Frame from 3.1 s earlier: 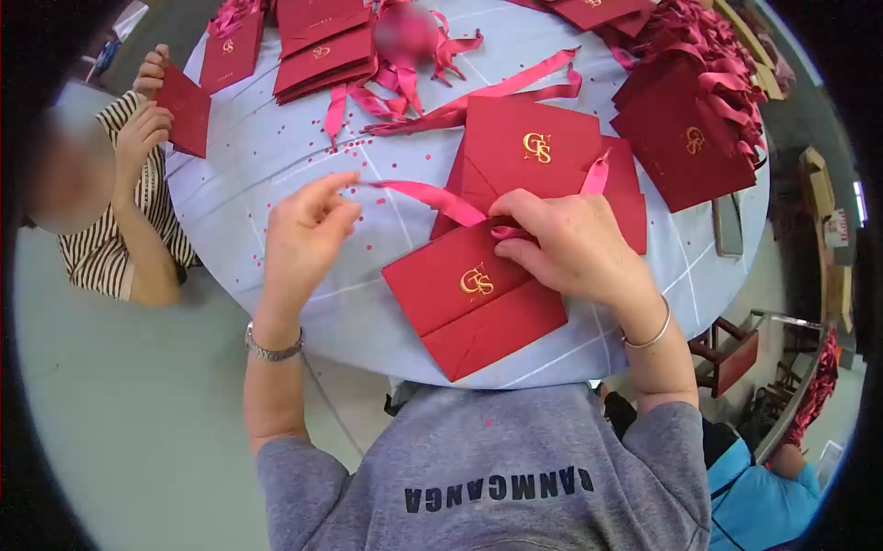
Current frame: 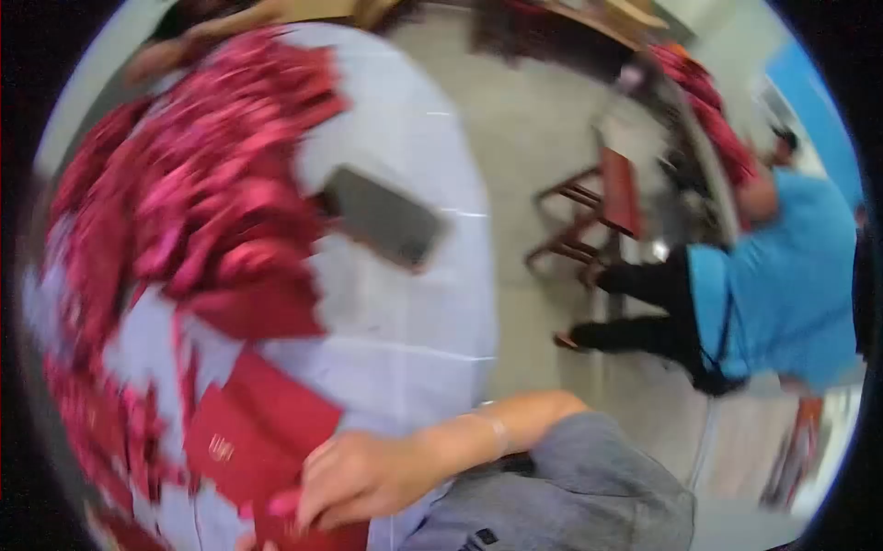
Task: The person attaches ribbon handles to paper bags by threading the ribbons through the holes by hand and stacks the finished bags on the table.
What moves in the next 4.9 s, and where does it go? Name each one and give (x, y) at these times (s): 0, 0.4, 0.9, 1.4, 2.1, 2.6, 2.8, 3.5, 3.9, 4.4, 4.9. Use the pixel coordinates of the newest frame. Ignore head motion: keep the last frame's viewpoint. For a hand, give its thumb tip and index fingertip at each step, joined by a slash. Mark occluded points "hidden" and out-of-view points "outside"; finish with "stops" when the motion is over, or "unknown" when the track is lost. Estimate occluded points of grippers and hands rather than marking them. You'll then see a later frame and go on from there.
red paper bag with gold logo: (315, 530) (291, 516) (284, 528) (281, 534) (289, 545) outside (290, 548) outside (300, 544) (316, 524) outside
pink satin ribbon: (284, 504) (236, 523) (243, 494) (242, 496) (235, 507) (233, 516) (239, 511) (255, 528) (267, 516) (290, 523) (279, 544)
left hand: (267, 542)/(258, 527) (251, 526)/(245, 519) (256, 523)/(253, 514) (258, 532)/(257, 529) (257, 539)/(248, 531) outside/(242, 545) (248, 548)/(246, 542) outside (233, 542)/(231, 542) (231, 537)/(230, 537) (236, 543)/(232, 542)
right hand: (327, 529)/(307, 521) (297, 546)/(281, 543) (270, 521)/(263, 516) (268, 523)/(264, 519) (265, 527)/(268, 522) (264, 538)/(249, 534) (268, 541)/(251, 533) outside outside (350, 521)/(308, 512) (305, 548)/(289, 547)

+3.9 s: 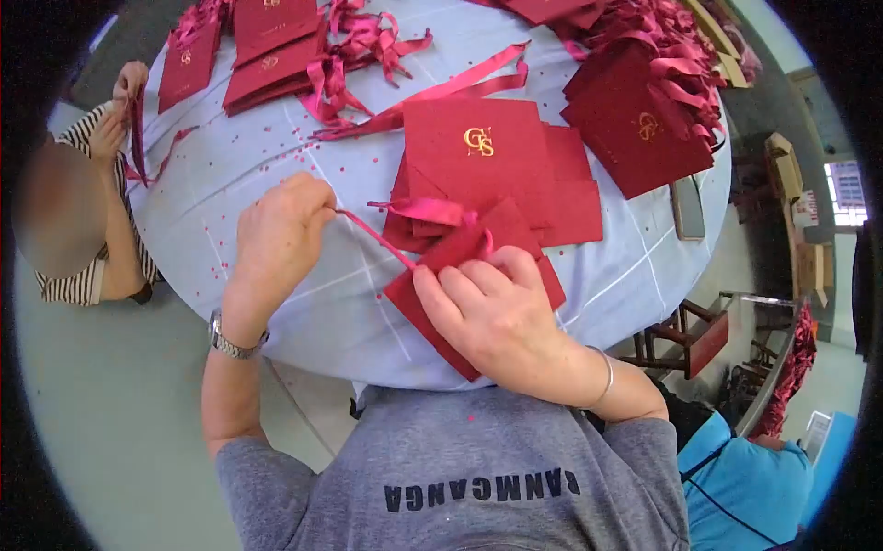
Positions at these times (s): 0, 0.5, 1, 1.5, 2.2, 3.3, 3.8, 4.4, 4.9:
red paper bag with gold logo: (469, 287) (460, 289) (448, 292) (447, 286) (458, 286) (440, 299) (467, 308) (495, 329) (490, 329)
pink satin ribbon: (428, 231) (429, 262) (413, 265) (429, 251) (436, 266) (431, 262) (449, 201) (505, 224) (491, 213)
left hand: (327, 211)/(325, 209) (322, 207)/(320, 206) (318, 218)/(314, 212) (309, 246)/(304, 240) (308, 228)/(306, 222) (361, 232)/(352, 199) (457, 275)/(451, 244) (467, 282)/(456, 274) unknown
right hand: (448, 320)/(437, 284) (494, 316)/(495, 271) (455, 295)/(452, 277) (466, 255)/(460, 257) (508, 253)/(503, 218) (474, 247)/(473, 235) (465, 208)/(482, 206) (523, 215)/(535, 207) unknown

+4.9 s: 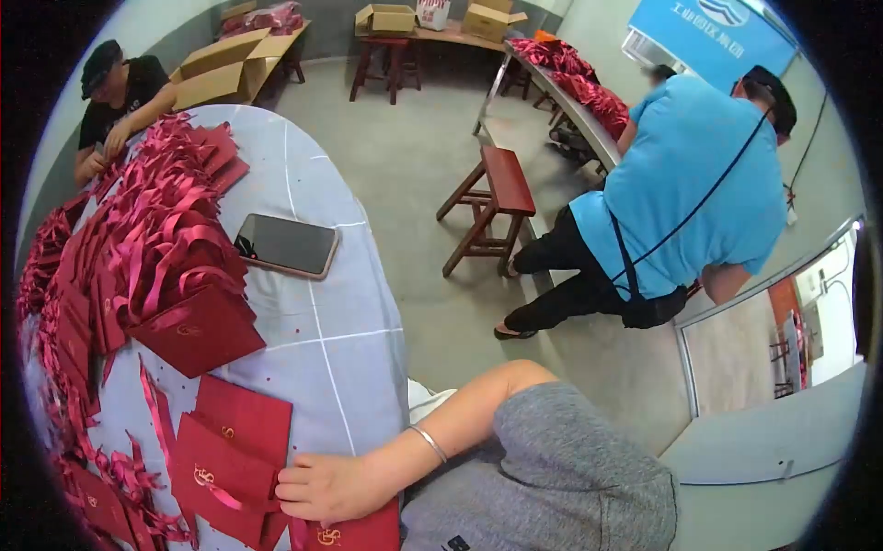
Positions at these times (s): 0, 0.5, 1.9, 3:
red paper bag with gold logo: (335, 535) (338, 533) outside outside
pink satin ribbon: (245, 512) (243, 505) outside outside
pink satin ribbon: (157, 420) (157, 420) (177, 421) (270, 411)

